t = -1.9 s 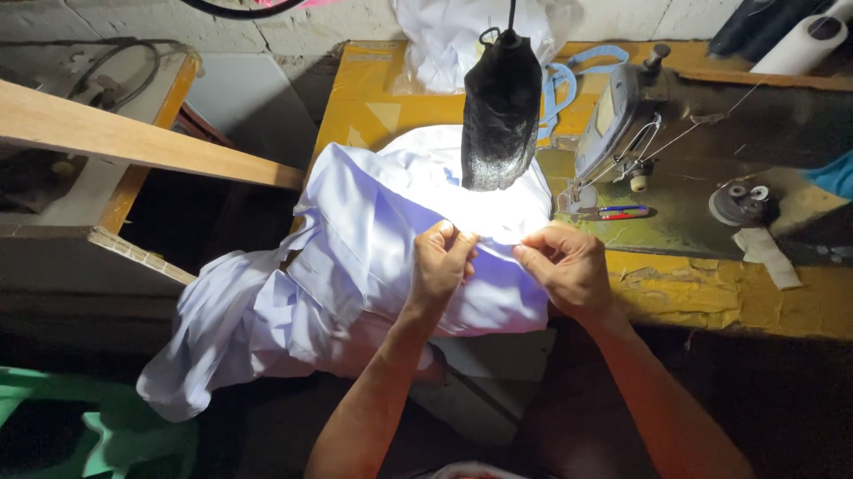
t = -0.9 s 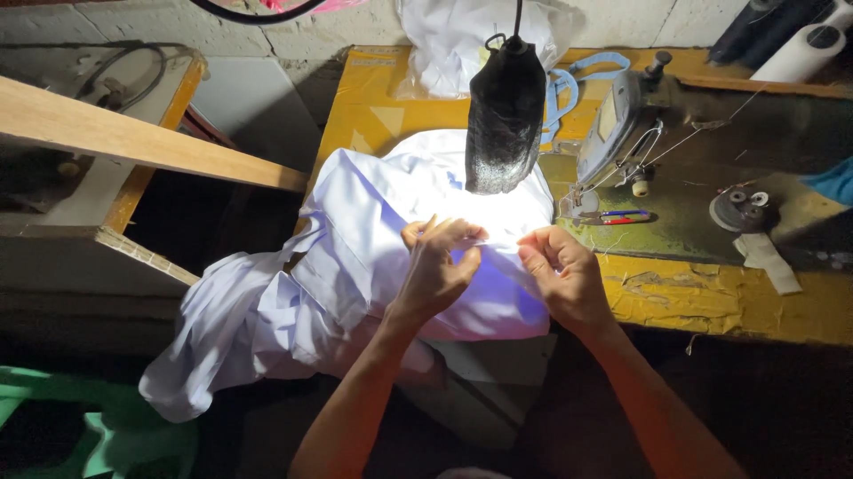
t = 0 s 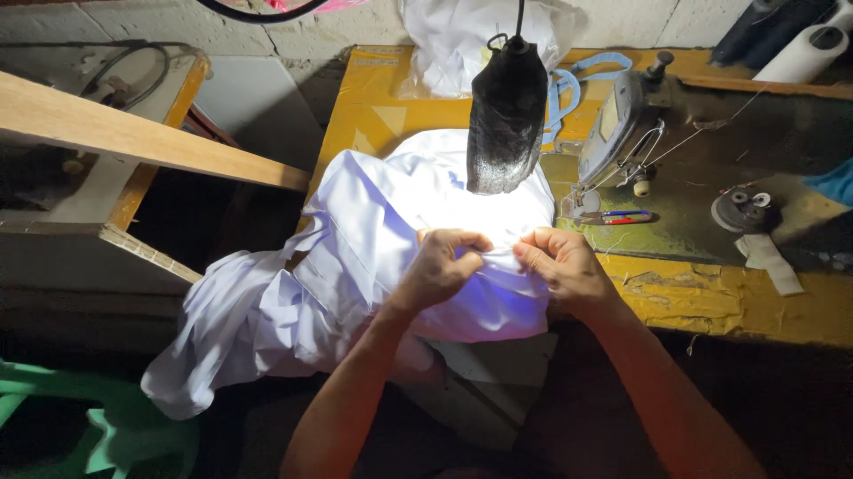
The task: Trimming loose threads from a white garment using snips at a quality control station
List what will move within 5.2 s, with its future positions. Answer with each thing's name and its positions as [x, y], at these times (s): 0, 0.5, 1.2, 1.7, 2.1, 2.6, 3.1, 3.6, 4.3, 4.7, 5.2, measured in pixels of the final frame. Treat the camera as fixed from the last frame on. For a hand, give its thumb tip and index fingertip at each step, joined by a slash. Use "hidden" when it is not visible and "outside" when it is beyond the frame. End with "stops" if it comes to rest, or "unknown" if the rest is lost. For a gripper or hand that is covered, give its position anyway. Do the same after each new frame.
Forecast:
left hand: [479, 263]/[491, 260] [491, 253]/[498, 259] [493, 252]/[499, 261] [485, 252]/[495, 258] [489, 253]/[497, 259] [483, 252]/[489, 262] [488, 246]/[487, 258] [481, 246]/[481, 261] [485, 256]/[481, 270] [468, 258]/[476, 254] [458, 257]/[462, 241]
right hand: [512, 247]/[513, 262] [510, 261]/[510, 245] [513, 252]/[515, 252] [515, 255]/[518, 259] [507, 256]/[513, 262] [507, 251]/[504, 249] [505, 264]/[506, 266] [500, 253]/[502, 238] [502, 261]/[505, 264] [504, 270]/[501, 268] [497, 248]/[500, 231]

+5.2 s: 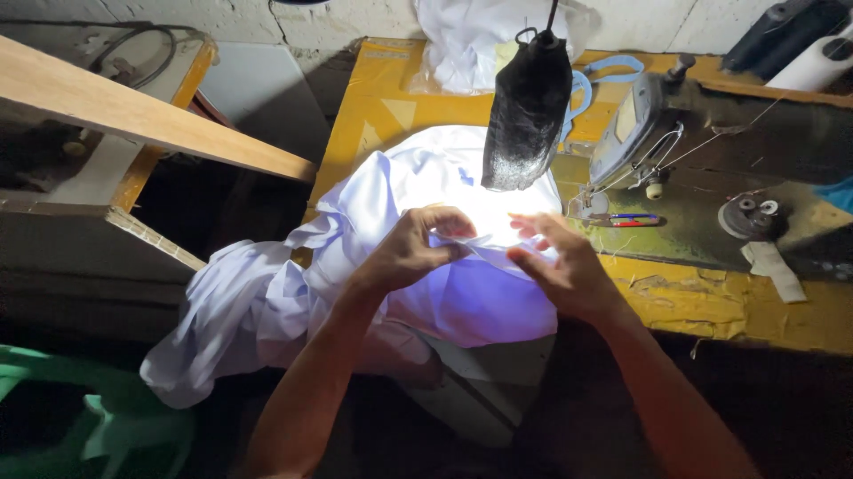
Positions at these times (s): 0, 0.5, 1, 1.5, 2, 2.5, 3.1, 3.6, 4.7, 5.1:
left hand: [471, 254]/[475, 238] [475, 229]/[474, 235] [476, 233]/[470, 237] [405, 213]/[398, 227] [468, 251]/[467, 232] [480, 257]/[482, 256] [455, 259]/[458, 260] [463, 260]/[471, 246] [483, 257]/[484, 250] [481, 262]/[485, 261]
right hand: [510, 246]/[513, 229] [495, 257]/[515, 225] [503, 252]/[502, 245] [522, 249]/[521, 247] [519, 253]/[522, 248] [488, 253]/[492, 246] [561, 224]/[557, 224] [516, 249]/[508, 249] [497, 255]/[501, 246] [498, 245]/[500, 242]

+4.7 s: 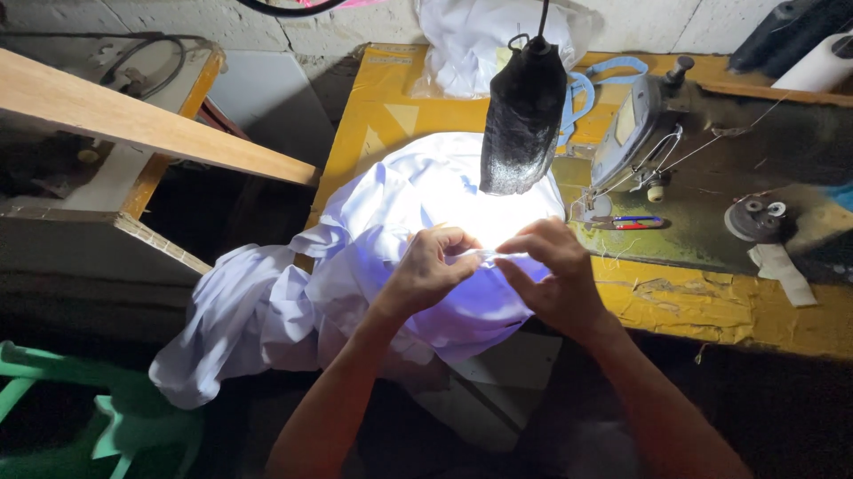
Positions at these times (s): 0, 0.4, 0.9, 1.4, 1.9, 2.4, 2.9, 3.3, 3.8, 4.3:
white garment: [382, 262] [381, 263] [377, 265] [379, 262] [381, 265] [381, 270] [371, 270] stops
left hand: [482, 260]/[482, 253] [479, 265]/[483, 264] [450, 253]/[460, 252] [466, 258]/[455, 236] [469, 243]/[464, 245] [533, 340]/[495, 265] [444, 209]/[432, 222] [393, 198]/[398, 193] [373, 188]/[386, 180] [387, 198]/[399, 189]
right hand: [495, 258]/[499, 249] [497, 248]/[498, 245] [552, 227]/[550, 233] [507, 250]/[512, 250] [542, 234]/[551, 236] [532, 248]/[523, 254] [479, 250]/[479, 248] [567, 209]/[562, 214] [453, 287]/[458, 296] [490, 233]/[486, 250]

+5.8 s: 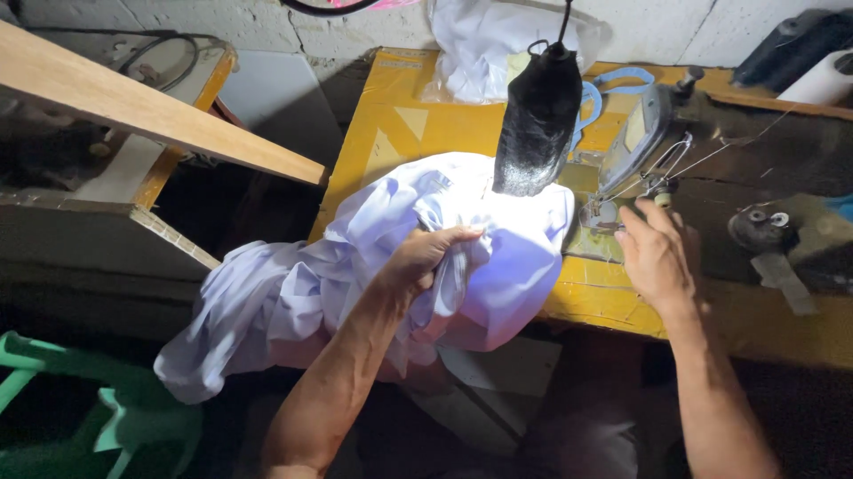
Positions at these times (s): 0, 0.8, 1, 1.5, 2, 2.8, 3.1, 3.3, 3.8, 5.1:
left hand: [481, 235]/[472, 232] [513, 237]/[500, 232] [519, 238]/[506, 231] [525, 230]/[509, 214] [536, 229]/[517, 208] [513, 231]/[508, 233] [516, 232]/[496, 227] [517, 228]/[499, 227] [514, 236]/[499, 229] [512, 245]/[496, 240]
right hand: [620, 233]/[622, 211] [525, 243]/[539, 247] [531, 236]/[544, 254] [529, 241]/[544, 256] [531, 240]/[540, 250] [546, 251]/[560, 236] [530, 250]/[543, 246] [529, 248]/[538, 246] [524, 253]/[535, 250] [527, 241]/[534, 238]

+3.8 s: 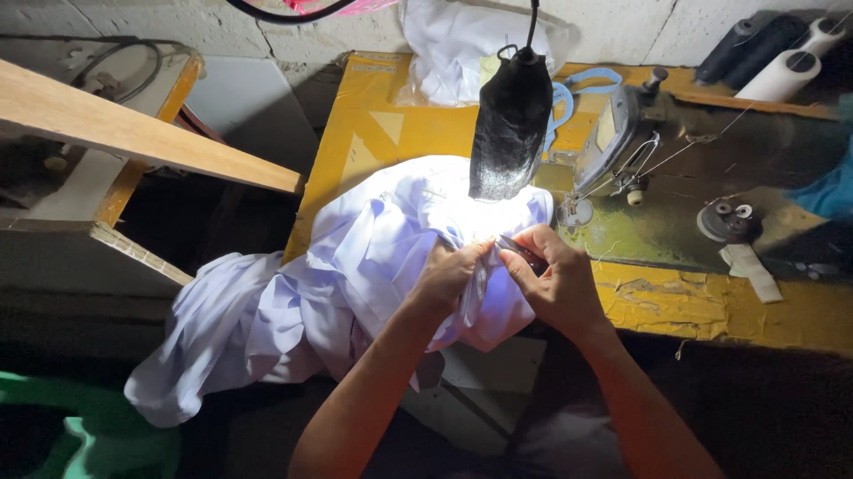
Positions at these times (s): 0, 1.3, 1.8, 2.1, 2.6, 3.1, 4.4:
red and blue thread snips: [522, 253] [541, 248] [518, 247] [542, 246] [519, 256] [537, 263] [552, 242]
right hand: [505, 253]/[515, 250] [507, 241]/[514, 238] [502, 252]/[519, 250] [523, 252]/[522, 260] [504, 261]/[518, 251] [507, 251]/[515, 251] [517, 240]/[518, 250]

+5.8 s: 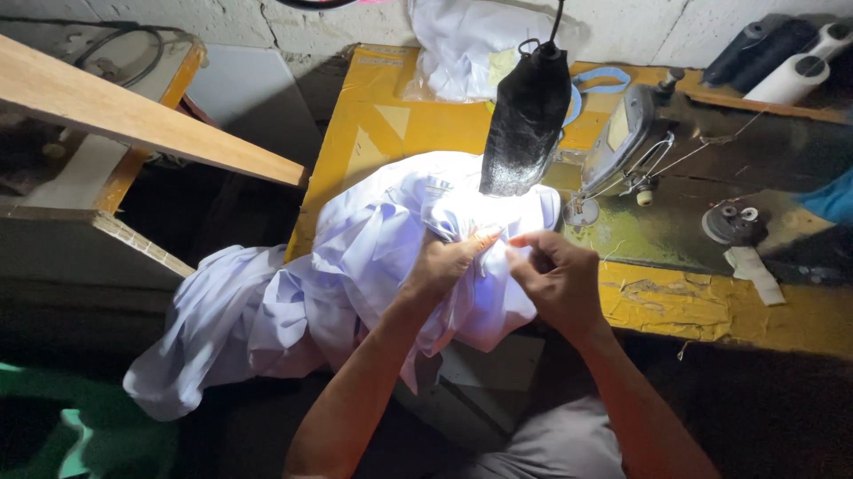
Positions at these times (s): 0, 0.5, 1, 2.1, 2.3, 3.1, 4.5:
red and blue thread snips: [538, 259] [540, 263] [508, 266] [551, 258] [547, 260] [516, 260] [537, 249]
left hand: [514, 228]/[486, 209] [512, 232]/[486, 208] [512, 235]/[480, 206] [500, 231]/[479, 248] [487, 239]/[469, 248] [511, 231]/[482, 217] [516, 275]/[489, 255]
right hand: [510, 252]/[514, 242] [518, 254]/[519, 255] [503, 259]/[512, 261] [526, 245]/[525, 255] [511, 251]/[517, 250] [497, 259]/[508, 251] [506, 239]/[491, 207]

